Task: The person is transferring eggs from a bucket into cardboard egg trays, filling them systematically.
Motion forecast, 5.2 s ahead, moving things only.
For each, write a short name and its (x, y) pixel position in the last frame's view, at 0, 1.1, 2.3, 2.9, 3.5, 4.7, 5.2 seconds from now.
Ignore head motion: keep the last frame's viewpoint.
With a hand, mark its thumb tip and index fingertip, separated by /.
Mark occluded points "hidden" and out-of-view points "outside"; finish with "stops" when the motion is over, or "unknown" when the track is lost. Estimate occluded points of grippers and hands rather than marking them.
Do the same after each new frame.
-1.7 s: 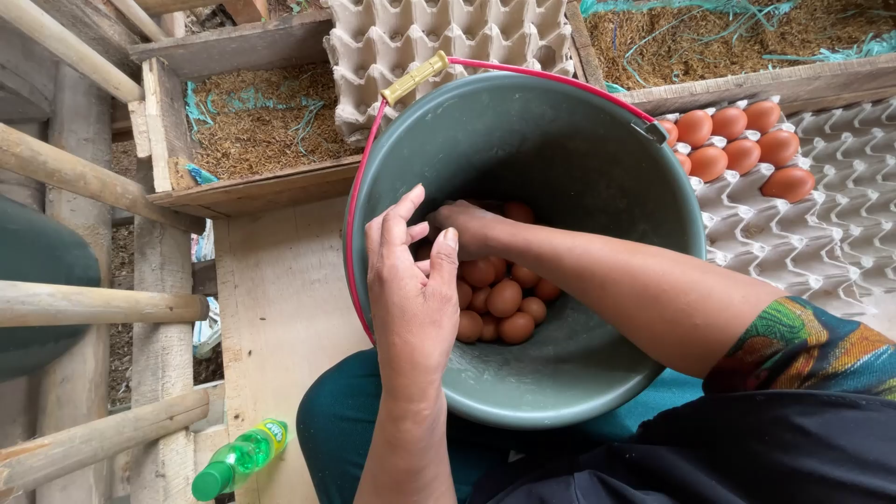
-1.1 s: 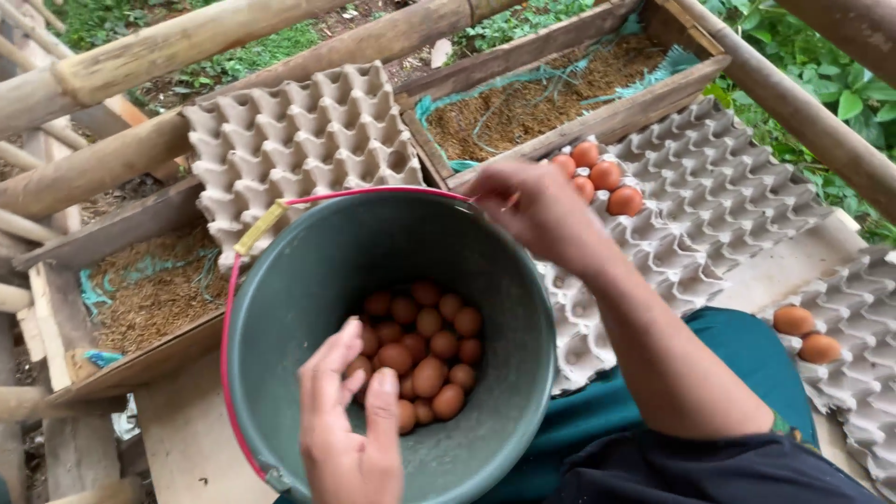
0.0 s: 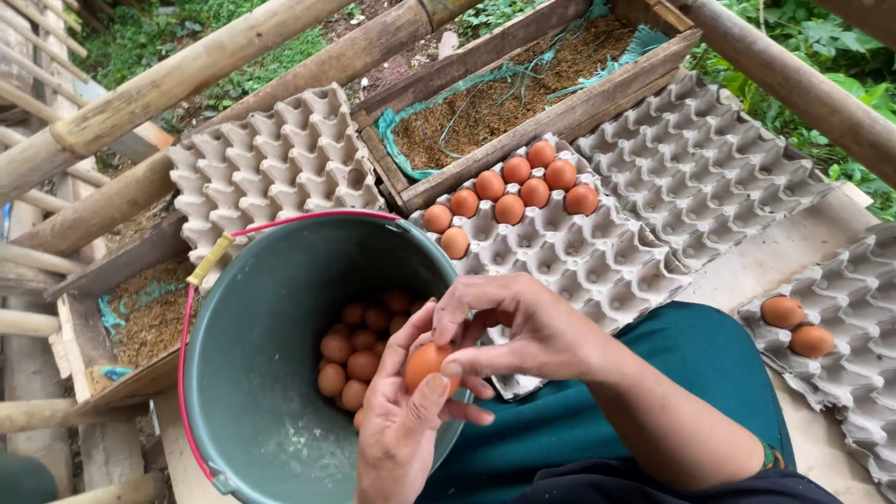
brown egg: (581, 200) (570, 144) hidden hidden hidden hidden hidden
brown egg: (510, 209) (510, 209) (510, 209) (510, 209) hidden (520, 239) (519, 220)
left hand: (442, 377)/(435, 310) (338, 292)/(336, 284) (334, 297)/(346, 304) (334, 293)/(344, 300) (311, 274)/(315, 285) (519, 243)/(505, 189) (513, 241)/(498, 194)
right hand: (450, 371)/(449, 348) (560, 162)/(570, 126) (359, 325)/(363, 313) (338, 305)/(343, 304) (433, 205)/(433, 213) (534, 183)/(542, 171) (533, 185)/(548, 165)

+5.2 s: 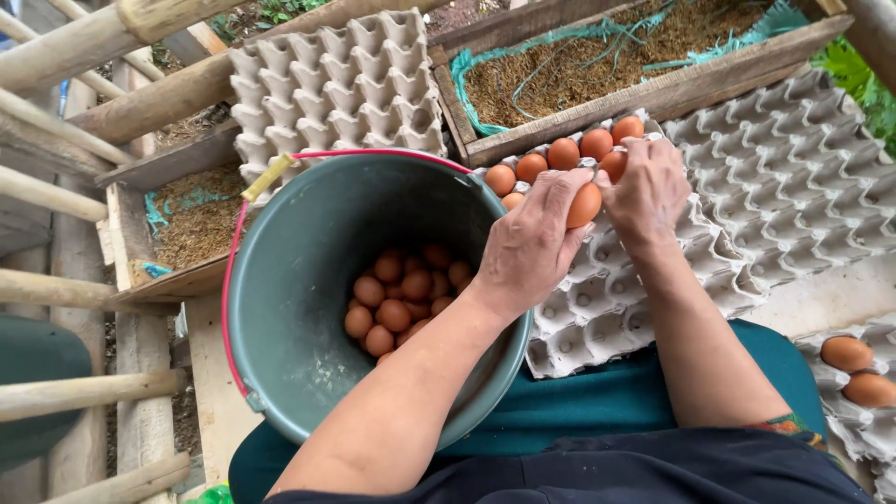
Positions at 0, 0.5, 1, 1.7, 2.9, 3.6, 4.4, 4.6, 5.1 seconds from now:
brown egg: (581, 204) (286, 228) (345, 267) (358, 276) hidden hidden hidden hidden hidden
brown egg: (613, 165) (427, 259) hidden hidden hidden hidden hidden hidden hidden
brown egg: (635, 157) (635, 157) (635, 157) (635, 157) (635, 157) (618, 160) (450, 252) (367, 309) hidden
brown egg: (532, 168) (532, 168) (532, 168) (532, 168) (532, 168) (532, 168) (415, 260) (325, 320) (297, 299)
left hand: (586, 224)/(586, 170) (263, 294)/(179, 250) (291, 308)/(254, 269) (319, 320)/(280, 284) (361, 322)/(330, 271) (380, 317)/(372, 287) (270, 334)/(294, 257) (264, 321)/(296, 284) (230, 324)/(247, 284)
right hand: (604, 170)/(625, 152) (409, 295)/(392, 261) (377, 264)/(378, 260) (287, 313)/(283, 289) (497, 149)/(495, 149) (608, 108)/(614, 122) (382, 329)/(349, 258) (278, 326)/(269, 306) (388, 332)/(377, 310)

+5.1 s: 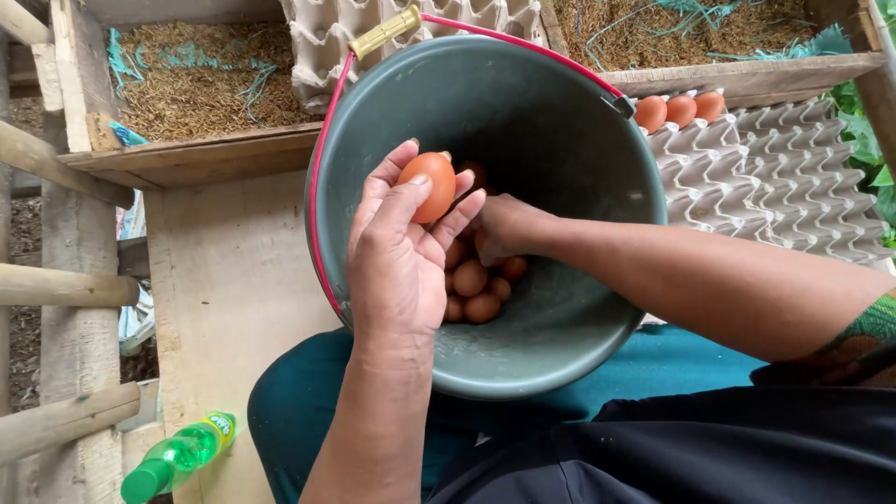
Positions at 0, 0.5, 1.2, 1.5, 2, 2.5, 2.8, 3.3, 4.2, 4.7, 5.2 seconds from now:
brown egg: (426, 186) (429, 184) (470, 187) (503, 187) hidden hidden hidden hidden hidden hidden hidden
left hand: (412, 183)/(410, 144) (419, 182)/(418, 142) (494, 210)/(465, 154) (499, 219)/(444, 145) (515, 225)/(477, 160) (515, 226)/(480, 162) (510, 223)/(472, 168) (508, 204)/(483, 161) (497, 187)/(486, 131) (504, 191)/(501, 135) (556, 177)/(560, 138)
right hand: (485, 254)/(468, 230) (450, 213)/(453, 222) (503, 129)/(458, 139) (500, 207)/(490, 193) (509, 253)/(507, 246) (504, 223)/(508, 222) (633, 100)/(641, 97) (675, 111)/(675, 99) (495, 272)/(478, 239) (473, 247)/(479, 259) (747, 153)/(756, 146)

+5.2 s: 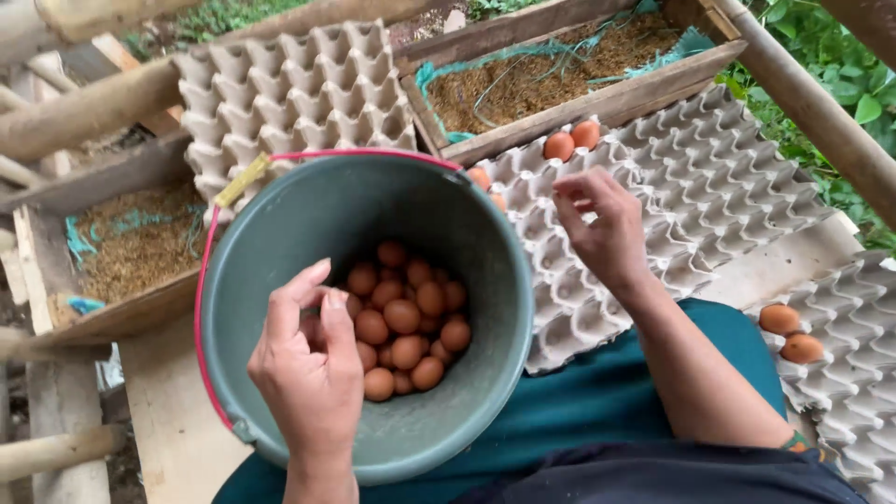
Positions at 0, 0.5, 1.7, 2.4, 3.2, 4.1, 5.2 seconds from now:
brown egg: (559, 147) (559, 147) (559, 147) (559, 147) (653, 135) hidden hidden
brown egg: (585, 134) (585, 134) (587, 143) (618, 160) (676, 170) hidden hidden
brown egg: (496, 203) hidden (563, 185) (561, 188) (568, 156) (308, 314) (324, 317)
left hand: (334, 298)/(324, 270) (566, 150)/(581, 123) (594, 183)/(580, 138) (595, 184)/(578, 140) (582, 178)/(565, 115) (307, 327)/(270, 288) (321, 337)/(289, 295)
right hand: (556, 197)/(557, 191) (519, 218)/(527, 203) (591, 142)/(596, 124) (608, 122)/(615, 125) (693, 121)/(648, 111) (418, 363)/(424, 343) (448, 306)/(447, 289)

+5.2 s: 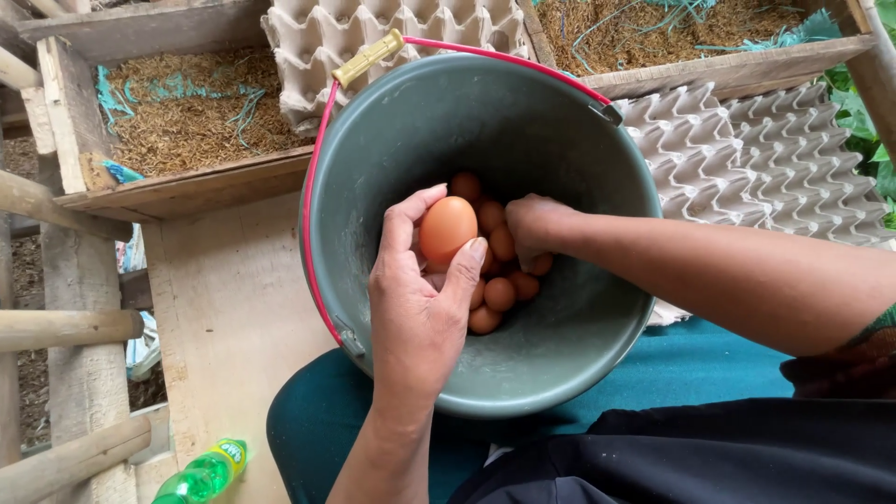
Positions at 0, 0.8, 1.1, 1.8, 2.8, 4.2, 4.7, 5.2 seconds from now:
brown egg: (448, 231) (497, 190) hidden hidden hidden hidden hidden hidden
brown egg: (605, 121) (605, 121) (605, 121) (605, 121) hidden outside (800, 134) (493, 284)
cardboard egg tray: (686, 182) (686, 182) (686, 182) (686, 182) (649, 219) (848, 157) (802, 163) (802, 163)
left hand: (476, 250)/(444, 193) (481, 255)/(440, 182) (484, 254)/(451, 186) (519, 248)/(500, 199) (580, 92)/(561, 88) (730, 1)/outside (788, 162)/(814, 99) (512, 295)/(497, 262)
right hand: (531, 251)/(530, 234) (496, 211)/(489, 179) (497, 203)/(511, 216) (622, 166)/(599, 146) (748, 189)/(756, 186) (868, 221)/(871, 217) (890, 213)/outside (704, 200)/(712, 200)

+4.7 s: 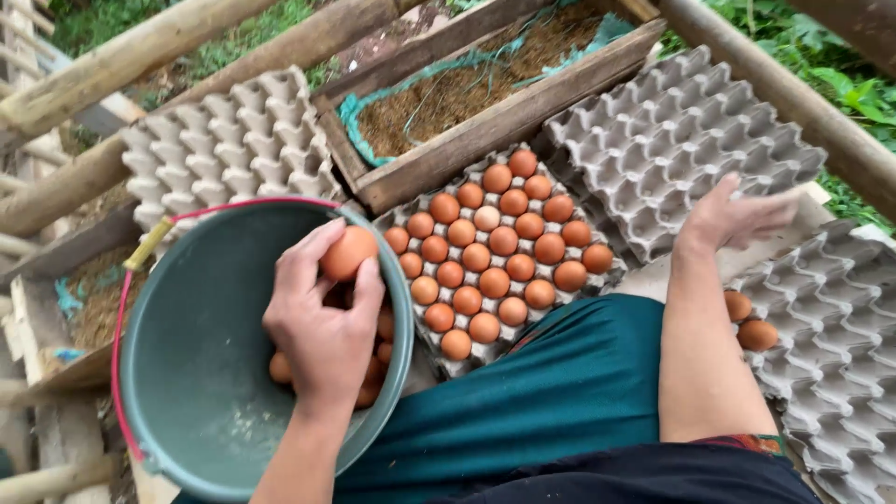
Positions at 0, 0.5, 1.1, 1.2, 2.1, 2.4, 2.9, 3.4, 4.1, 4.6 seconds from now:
brown egg: (349, 252) (286, 394) (259, 384) (250, 383) (136, 380) (137, 377) hidden hidden hidden hidden
brown egg: (512, 311) (512, 311) (512, 311) (512, 311) hidden hidden hidden hidden (488, 318) (497, 303)
left hand: (368, 268)/(340, 227) (298, 402)/(286, 375) (272, 393)/(253, 367) (263, 388)/(244, 364) (163, 380)/(143, 350) (166, 375)/(140, 352) (162, 378)/(112, 349) (183, 366)/(166, 342) (464, 400)/(465, 371) (445, 356)/(452, 332)
right hand: (736, 180)/(804, 188) (527, 234)/(543, 228) (536, 245)/(551, 240) (534, 242)/(548, 232) (273, 343)/(285, 329) (154, 340)/(166, 347) (301, 316)/(300, 301) (280, 307)/(275, 284) (499, 319)/(497, 309) (509, 314)/(509, 288)

